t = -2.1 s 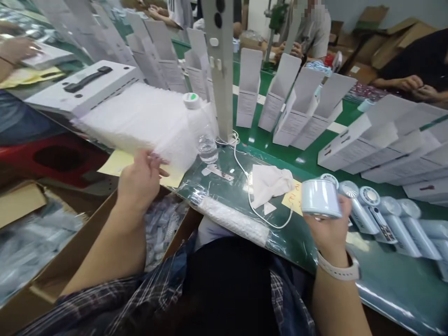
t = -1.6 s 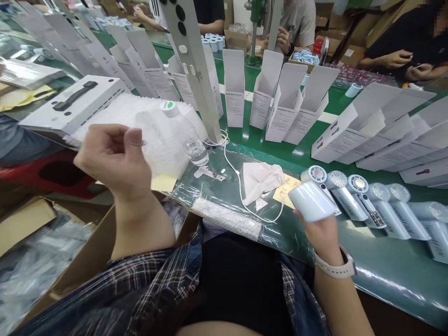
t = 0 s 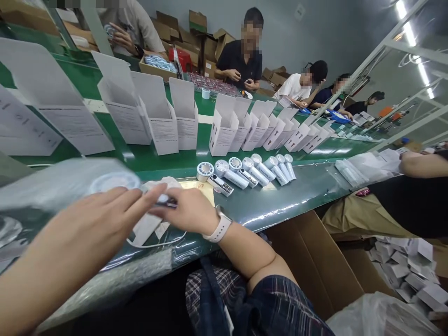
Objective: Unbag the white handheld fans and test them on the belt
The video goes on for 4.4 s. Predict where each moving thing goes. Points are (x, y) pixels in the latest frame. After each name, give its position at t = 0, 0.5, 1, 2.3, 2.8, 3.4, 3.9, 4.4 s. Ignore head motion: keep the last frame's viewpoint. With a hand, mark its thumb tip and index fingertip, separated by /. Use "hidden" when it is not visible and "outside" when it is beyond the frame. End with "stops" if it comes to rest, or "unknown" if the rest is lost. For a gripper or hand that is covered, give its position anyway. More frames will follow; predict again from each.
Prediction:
pale blue handheld fan: (137, 193) (148, 176) (143, 165) hidden (185, 106) (185, 98) (184, 105) (191, 103)
clear bubble wrap bag: hidden (130, 160) (152, 142) hidden (198, 109) (197, 100) (195, 107) (198, 107)
right hand: (132, 220)/(155, 209) (151, 200)/(162, 203) (168, 182)/(181, 187) (177, 201)/(174, 184) (213, 121)/(210, 103) (214, 121)/(203, 116) (210, 129)/(199, 127) (202, 103)/(196, 93)

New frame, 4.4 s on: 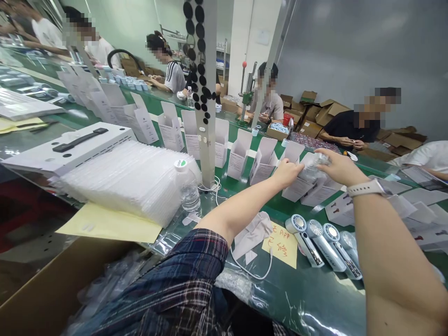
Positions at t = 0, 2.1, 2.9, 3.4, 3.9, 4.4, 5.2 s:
pale blue handheld fan: (303, 238) (299, 232) (265, 237) (266, 233) (270, 248) (296, 233) (296, 212)
clear bubble wrap bag: hidden (206, 196) (236, 208) (239, 208) (220, 215) (263, 202) (277, 184)
left hand: (295, 171)/(299, 170) (251, 220)/(246, 211) (248, 220)/(255, 211) (256, 235)/(276, 223) (261, 225)/(283, 208) (265, 222)/(277, 203) (271, 219)/(268, 197)
right hand: (318, 164)/(314, 155) (300, 252)/(304, 244) (266, 255)/(271, 241) (263, 247)/(270, 251) (273, 246)/(281, 250) (295, 234)/(301, 252) (308, 226)/(289, 237)

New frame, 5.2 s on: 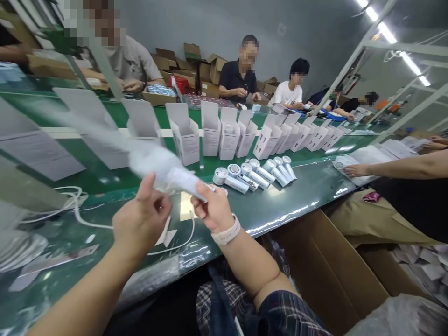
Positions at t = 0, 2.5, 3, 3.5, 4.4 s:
pale blue handheld fan: (230, 178) (230, 178) (230, 178) (232, 184) (178, 218)
clear bubble wrap bag: hidden hidden outside outside (114, 219)
white cloth: hidden (180, 243) (153, 249) stops
left hand: (165, 195)/(152, 175) (182, 225)/(189, 212) outside outside (155, 215)/(160, 199)

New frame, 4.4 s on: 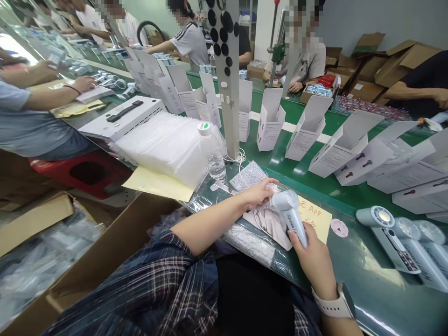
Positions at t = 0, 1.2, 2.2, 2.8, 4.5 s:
pale blue handheld fan: (290, 214) (299, 213) (315, 192) hidden hidden
clear bubble wrap bag: (250, 178) (258, 170) (303, 170) (266, 196) hidden
left hand: (272, 195)/(279, 184) (288, 191)/(320, 180) (305, 207)/(319, 187) (319, 236)/(353, 222) (240, 164)/(244, 156)
right hand: (290, 229)/(293, 224) (293, 205)/(295, 208) (318, 205)/(316, 216) unknown

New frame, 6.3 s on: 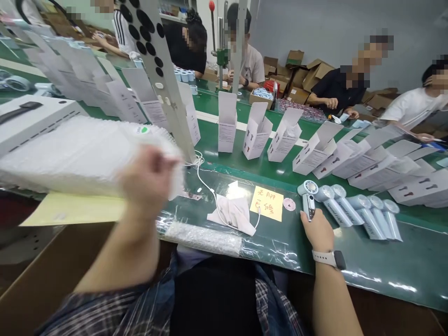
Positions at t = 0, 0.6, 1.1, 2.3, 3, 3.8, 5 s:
pale blue handheld fan: (309, 198) (258, 202) (245, 201) (267, 176) (257, 170) (251, 200) (220, 100)
clear bubble wrap bag: (160, 154) (225, 178) (214, 175) (247, 149) (255, 138) (242, 212) (273, 117)
left hand: (173, 162)/(171, 160) (243, 197)/(248, 196) (235, 182)/(240, 171) (246, 176)/(267, 167) (248, 178)/(262, 170) (263, 160)/(273, 135) (68, 191)/(64, 186)
right hand: (303, 212)/(308, 216) (263, 221)/(266, 211) (249, 218)/(251, 206) (265, 194)/(266, 193) (281, 180)/(279, 189) (247, 206)/(267, 170) (271, 119)/(286, 113)

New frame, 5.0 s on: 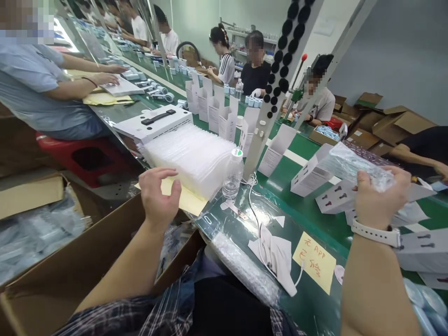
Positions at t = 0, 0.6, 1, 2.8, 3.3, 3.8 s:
pale blue handheld fan: (358, 169) (348, 167) (346, 169) hidden hidden hidden
pale blue handheld fan: (424, 313) (424, 313) (424, 313) (418, 308) (359, 284) (304, 246)
clear bubble wrap bag: (354, 167) (345, 165) (344, 168) hidden hidden hidden
left hand: (181, 179)/(181, 175) (198, 181)/(192, 177) (202, 177)/(198, 177) unknown
right hand: (352, 169)/(374, 169) (350, 176)/(366, 172) (347, 173)/(360, 166) (410, 321)/(423, 324) (350, 300)/(352, 300) (299, 261)/(302, 251)

